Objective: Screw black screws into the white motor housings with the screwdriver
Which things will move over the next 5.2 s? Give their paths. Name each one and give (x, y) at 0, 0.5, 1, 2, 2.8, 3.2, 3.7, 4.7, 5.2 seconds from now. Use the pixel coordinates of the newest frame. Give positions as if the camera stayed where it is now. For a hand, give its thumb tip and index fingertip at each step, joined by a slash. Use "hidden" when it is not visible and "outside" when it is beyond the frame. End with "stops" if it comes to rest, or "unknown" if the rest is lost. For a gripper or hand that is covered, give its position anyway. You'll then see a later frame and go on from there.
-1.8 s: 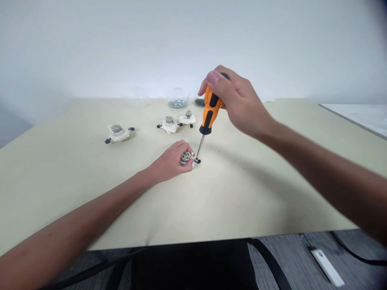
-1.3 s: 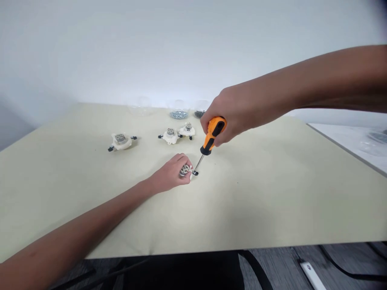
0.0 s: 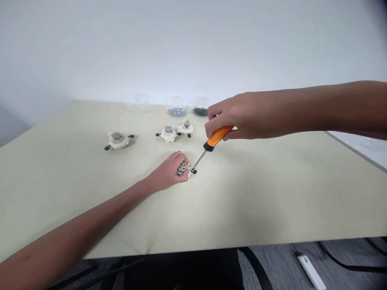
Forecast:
orange and black screwdriver: (210, 145) (208, 145) (206, 145) (220, 157) (214, 158) stops
white motor housing: (184, 169) (184, 169) (183, 169) (177, 162) (179, 169) (178, 170) (177, 169) (177, 174) (178, 169)
left hand: (186, 171)/(189, 167) (187, 171)/(189, 168) (186, 171)/(188, 167) (183, 160)/(182, 159) (179, 161)/(179, 165) (179, 162)/(179, 165) (179, 161)/(180, 164) (181, 164)/(183, 168) (180, 161)/(183, 163)

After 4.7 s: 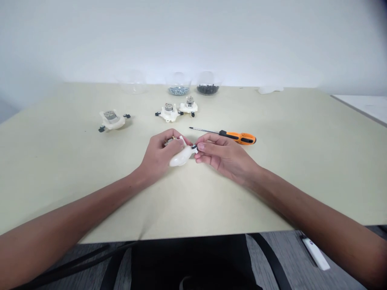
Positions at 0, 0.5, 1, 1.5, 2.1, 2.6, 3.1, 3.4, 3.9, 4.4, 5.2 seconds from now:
white motor housing: (180, 153) (181, 149) (176, 146) (171, 140) (177, 145) (181, 151) (172, 142) (171, 142) (172, 140) (178, 147) (171, 140)
left hand: (184, 141)/(187, 147) (184, 139)/(187, 142) (177, 137)/(180, 141) (174, 130)/(174, 130) (181, 137)/(179, 137) (186, 146)/(187, 143) (174, 134)/(174, 134) (173, 133)/(173, 134) (177, 133)/(175, 133) (183, 141)/(183, 140) (175, 134)/(175, 134)
right hand: (200, 146)/(197, 146) (196, 148)/(203, 147) (193, 163)/(187, 143) (189, 164)/(184, 132) (190, 159)/(188, 130) (195, 161)/(184, 138) (198, 166)/(184, 136) (193, 170)/(186, 135) (190, 169)/(188, 135) (193, 162)/(189, 134) (196, 170)/(187, 137)

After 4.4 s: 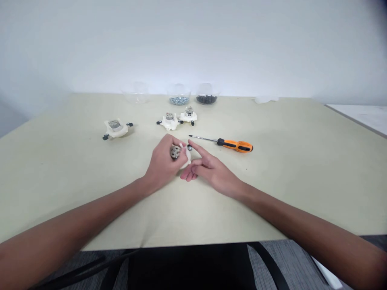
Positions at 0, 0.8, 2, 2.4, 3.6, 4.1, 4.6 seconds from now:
white motor housing: (178, 154) (171, 147) (176, 150) (181, 150) stops
left hand: (183, 149)/(183, 148) (175, 143)/(175, 143) (181, 144)/(180, 145) (187, 148)/(190, 147) unknown
right hand: (192, 169)/(188, 142) (195, 177)/(186, 145) (194, 170)/(192, 139) (202, 158)/(194, 149) unknown

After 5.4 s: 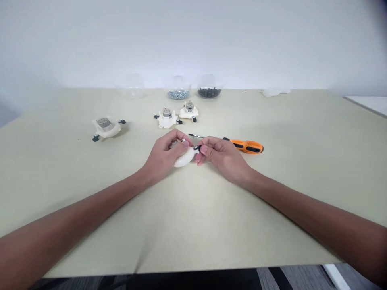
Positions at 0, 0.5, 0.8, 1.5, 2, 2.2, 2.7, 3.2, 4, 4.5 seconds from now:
white motor housing: (183, 155) (184, 140) (183, 141) (184, 146) (184, 149) (183, 148) (182, 145) (200, 139) (201, 141) (189, 134)
left hand: (189, 142)/(190, 144) (196, 147)/(187, 131) (196, 150)/(187, 133) (196, 156)/(187, 138) (196, 163)/(190, 143) (194, 161)/(189, 141) (195, 157)/(188, 139) (195, 155)/(186, 134) (194, 160)/(188, 165) (173, 133)/(172, 139)
right hand: (200, 146)/(197, 150) (207, 135)/(204, 135) (205, 138)/(206, 137) (208, 139)/(210, 143) (208, 142)/(210, 150) (208, 140)/(203, 145) (210, 146)/(207, 144) (221, 131)/(218, 139) (219, 133)/(215, 140) (210, 146)/(209, 149)

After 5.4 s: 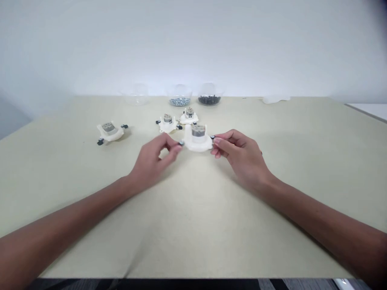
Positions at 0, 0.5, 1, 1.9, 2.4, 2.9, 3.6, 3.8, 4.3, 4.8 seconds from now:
white motor housing: (198, 138) (187, 141) (185, 143) (195, 138) (194, 138) (200, 151) (188, 147) (198, 143) (200, 155) (204, 151)
left hand: (182, 150)/(176, 156) (173, 139)/(169, 147) (172, 138)/(169, 145) (178, 146)/(174, 153) (178, 147)/(173, 152) (189, 167)/(181, 169) (174, 143)/(169, 148) (182, 154)/(174, 158) (189, 158)/(181, 167) (187, 158)/(177, 164)
right hand: (214, 142)/(214, 145) (208, 152)/(210, 154) (205, 156)/(209, 157) (213, 145)/(215, 147) (211, 147)/(214, 150) (211, 144)/(213, 148) (205, 158)/(210, 157) (211, 144)/(214, 147) (204, 149)/(195, 149) (200, 160)/(205, 143)

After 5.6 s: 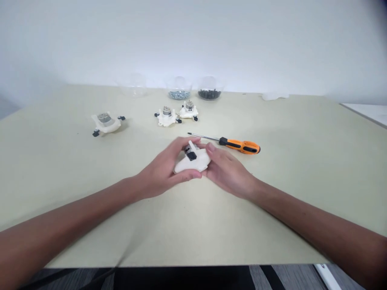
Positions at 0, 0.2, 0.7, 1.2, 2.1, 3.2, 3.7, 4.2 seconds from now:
orange and black screwdriver: (224, 142) (224, 142) (224, 142) (224, 142) (224, 142) (224, 142) (224, 141) (269, 95)
white motor housing: (192, 159) (186, 151) stops
left hand: (199, 169)/(199, 137) (196, 160)/(194, 138) (191, 158)/(190, 144) (190, 158)/(190, 144) (192, 161)/(192, 147) (189, 158)/(188, 145) (194, 164)/(193, 144) (193, 160)/(191, 145)
right hand: (207, 142)/(189, 150) (206, 145)/(200, 143) (200, 152)/(206, 156) (199, 153)/(208, 156) (194, 161)/(208, 163) (195, 157)/(200, 156) (233, 151)/(237, 143) (314, 11)/(320, 21)

